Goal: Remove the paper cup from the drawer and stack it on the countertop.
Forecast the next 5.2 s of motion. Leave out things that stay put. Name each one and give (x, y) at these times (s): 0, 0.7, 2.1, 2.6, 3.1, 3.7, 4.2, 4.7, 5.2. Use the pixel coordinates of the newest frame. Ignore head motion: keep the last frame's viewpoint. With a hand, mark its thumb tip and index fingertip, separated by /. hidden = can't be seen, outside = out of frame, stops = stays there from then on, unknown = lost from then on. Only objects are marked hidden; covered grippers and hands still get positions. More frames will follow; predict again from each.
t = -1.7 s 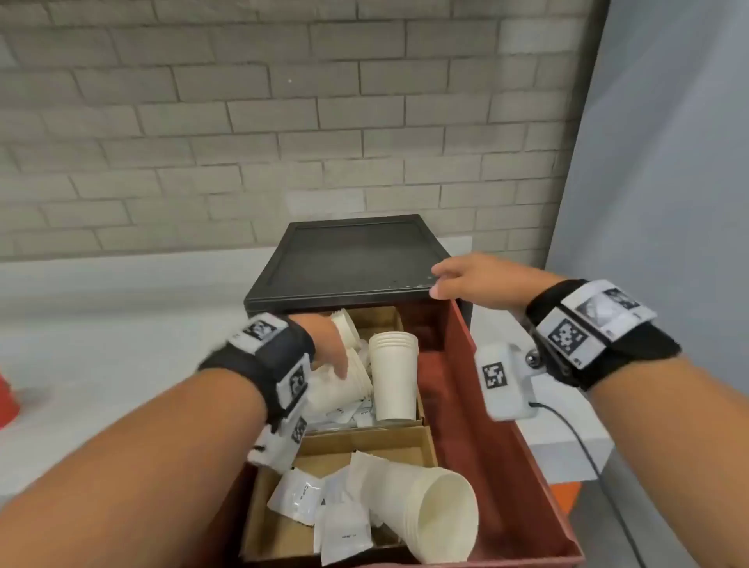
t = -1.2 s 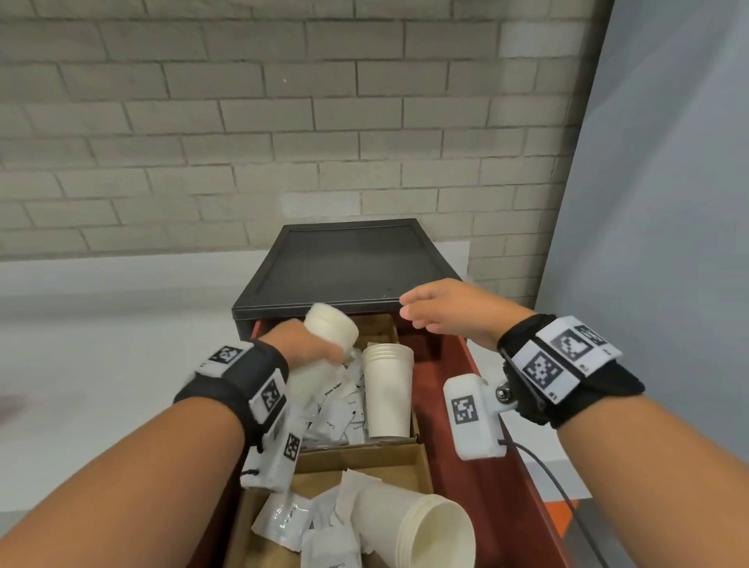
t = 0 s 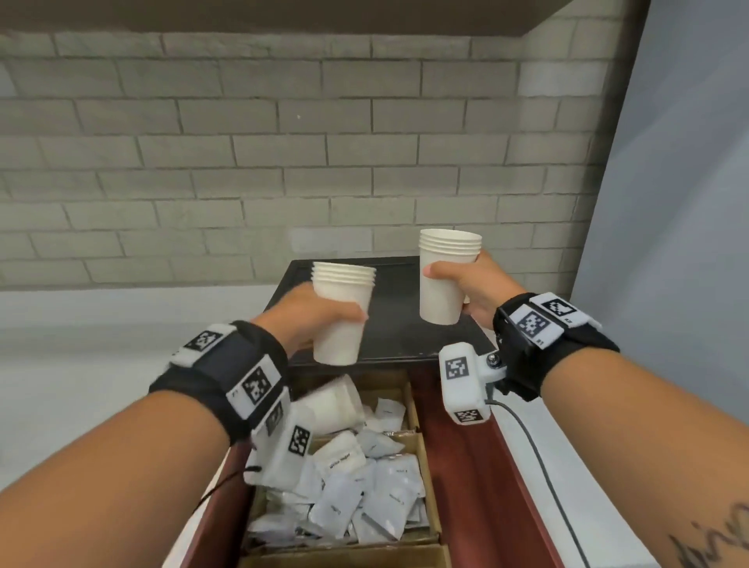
stack of white paper cups: (342, 313) (313, 274) stops
stack of white paper cups: (446, 275) (408, 276) stops
stack of white paper cups: (330, 406) (330, 406) (347, 401) (388, 368) (443, 332) (469, 295) (432, 290) stops
stack of white paper cups: outside outside outside outside outside (415, 392) (296, 282) (297, 295) (298, 296)
left hand: (365, 317)/(355, 301) (325, 278)/(306, 271) (357, 435)/(342, 401) (410, 382)/(409, 335) outside/(458, 554) (416, 435)/(430, 366) (327, 287)/(296, 270) (312, 319)/(285, 305) (345, 394)/(342, 397)
right hand: (422, 272)/(429, 251) (393, 287)/(406, 269) (411, 495)/(416, 466) (395, 413)/(390, 382) (424, 360)/(415, 325) (442, 313)/(447, 287) (408, 304)/(422, 281) (421, 329)/(445, 313) (357, 403)/(363, 409)

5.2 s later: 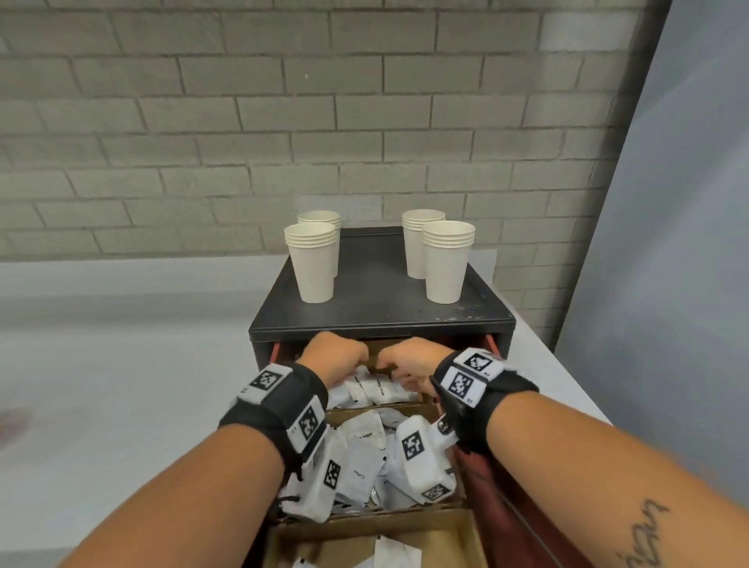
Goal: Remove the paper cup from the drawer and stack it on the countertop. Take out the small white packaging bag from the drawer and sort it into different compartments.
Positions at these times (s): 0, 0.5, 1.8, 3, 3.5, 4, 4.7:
bunch of small white packets: (372, 390) (386, 380) (386, 372) (394, 368) (399, 562) outside outside
bunch of small white packets: hidden hidden hidden hidden (390, 428) (395, 443) (390, 454)
left hand: (362, 358)/(359, 361) (368, 358)/(371, 360) (388, 381)/(377, 373) (378, 378)/(381, 359) (360, 420)/(367, 409) (382, 417)/(368, 411) (388, 443)/(368, 431)
right hand: (374, 366)/(379, 373) (397, 366)/(407, 374) (391, 389)/(403, 377) (383, 384)/(385, 364) (387, 511)/(388, 478) (411, 438)/(424, 392) (394, 444)/(412, 407)

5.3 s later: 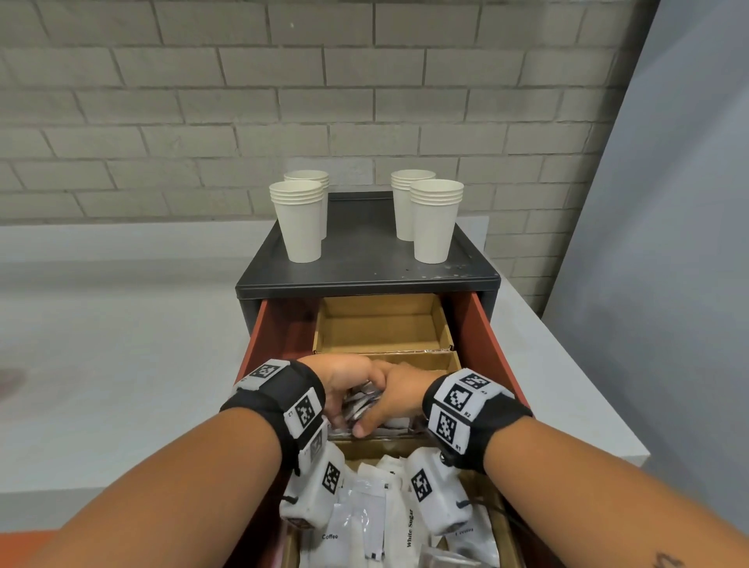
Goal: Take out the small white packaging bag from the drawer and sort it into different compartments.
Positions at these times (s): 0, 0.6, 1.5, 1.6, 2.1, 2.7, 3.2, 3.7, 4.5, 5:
bunch of small white packets: (364, 404) (391, 403) (373, 502) (373, 502) (373, 502) (373, 502) (373, 502) (373, 502) hidden hidden
bunch of small white packets: hidden (349, 429) (375, 422) (374, 421) (374, 416) (374, 417) (387, 347) (388, 337) (403, 333) (435, 317)
small white packet: hidden hidden hidden hidden hidden hidden (404, 391) (411, 401) (411, 401) (421, 398)
left hand: (380, 395)/(389, 399) (371, 337)/(365, 369) (338, 443)/(360, 409) (339, 440)/(354, 409) (348, 443)/(358, 396) (362, 433)/(366, 417) (363, 346)/(366, 336) (372, 336)/(380, 332) (390, 308)/(389, 309) (418, 393)/(395, 397)
right hand: (354, 437)/(354, 382) (387, 417)/(374, 396) (381, 438)/(401, 400) (384, 442)/(405, 409) (363, 435)/(375, 408) (372, 438)/(379, 424) (394, 346)/(397, 334) (400, 325)/(394, 324) (379, 340)/(384, 320) (416, 315)/(434, 298)

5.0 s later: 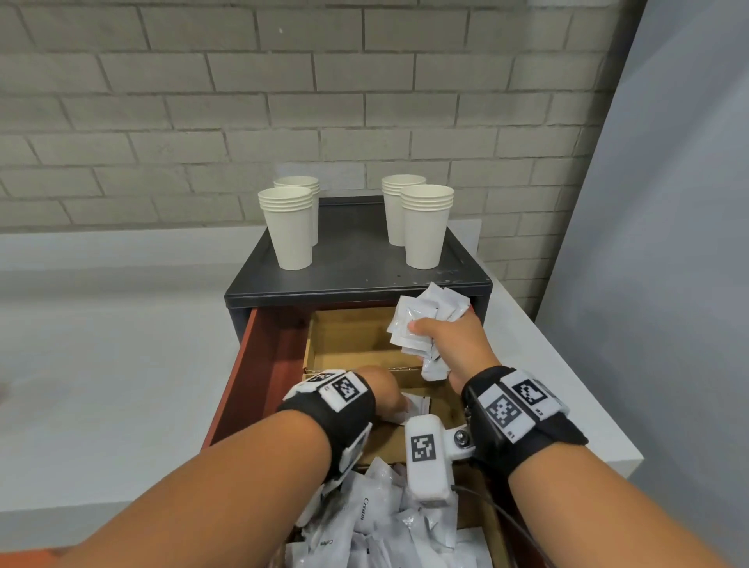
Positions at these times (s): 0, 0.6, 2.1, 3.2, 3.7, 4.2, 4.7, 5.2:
bunch of small white packets: (426, 324) (431, 321) (352, 350) (326, 339) (324, 339) (319, 339) (323, 339) (307, 327)
small white packet: hidden hidden hidden (388, 323) (385, 330) (395, 357) (383, 436) (383, 436)
left hand: (411, 401)/(388, 404) (399, 386)/(399, 391) (347, 322)/(362, 321) (333, 330)/(324, 315) (329, 329)/(316, 316) (323, 327)/(309, 316) (327, 329)/(314, 316) (315, 320)/(301, 312)
right hand: (408, 322)/(425, 305) (414, 314)/(426, 300) (347, 332)/(355, 316) (395, 320)/(391, 304) (398, 320)/(391, 312) (395, 334)/(391, 332) (365, 340)/(362, 339) (377, 349)/(359, 332)

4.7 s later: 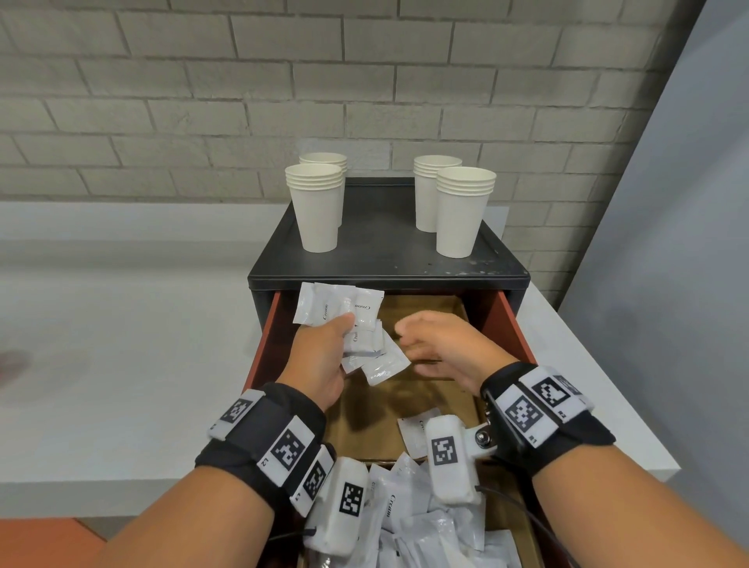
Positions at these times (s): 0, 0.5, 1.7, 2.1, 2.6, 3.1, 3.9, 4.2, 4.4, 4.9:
bunch of small white packets: (350, 327) (333, 314) (363, 337) (387, 373) (380, 356) (376, 367) (367, 342) (379, 347) stops
small white packet: hidden (400, 350) (415, 335) (415, 335) (415, 335) (415, 335) hidden hidden hidden hidden
small white packet: hidden hidden hidden (381, 332) (433, 320) (424, 327) (426, 348) hidden hidden hidden
left hand: (354, 317)/(341, 303) (342, 307)/(327, 298) (379, 336)/(373, 317) (410, 372)/(413, 352) (393, 348)/(391, 331) (371, 352)/(383, 333) (366, 338)/(364, 305) (383, 341)/(367, 301) (391, 347)/(376, 302) (388, 323)/(386, 305)
right hand: (395, 331)/(390, 329) (407, 341)/(388, 322) (446, 323)/(432, 314) (375, 338)/(375, 324) (422, 320)/(429, 310) (427, 319)/(424, 307) (432, 323)/(422, 306) (397, 320)/(393, 319) (415, 320)/(405, 318) (419, 315)/(413, 308)

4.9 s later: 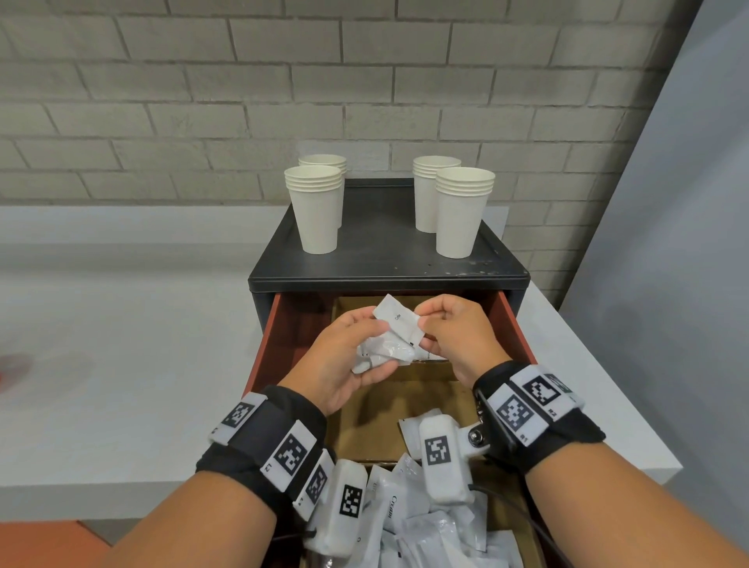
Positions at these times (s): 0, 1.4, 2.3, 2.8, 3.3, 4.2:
bunch of small white packets: (382, 348) (362, 322) (345, 332) (342, 324) stops
small white packet: (399, 319) (420, 334) hidden hidden hidden hidden
small white packet: hidden (368, 316) (440, 299) (402, 429) stops
small white packet: hidden hidden (392, 346) (392, 346) (384, 346) (374, 433)
few small white packets: hidden (424, 341) (424, 341) (424, 341) (419, 323) (422, 339)
left hand: (388, 324)/(387, 306) (366, 322)/(352, 299) (349, 327)/(321, 301) (347, 322)/(327, 302) (343, 319)/(322, 304) (342, 316)/(323, 301)
right hand: (419, 316)/(414, 309) (443, 323)/(426, 322) (472, 289)/(465, 272) (445, 328)/(431, 329) (393, 357)/(397, 339) (437, 327)/(429, 324)

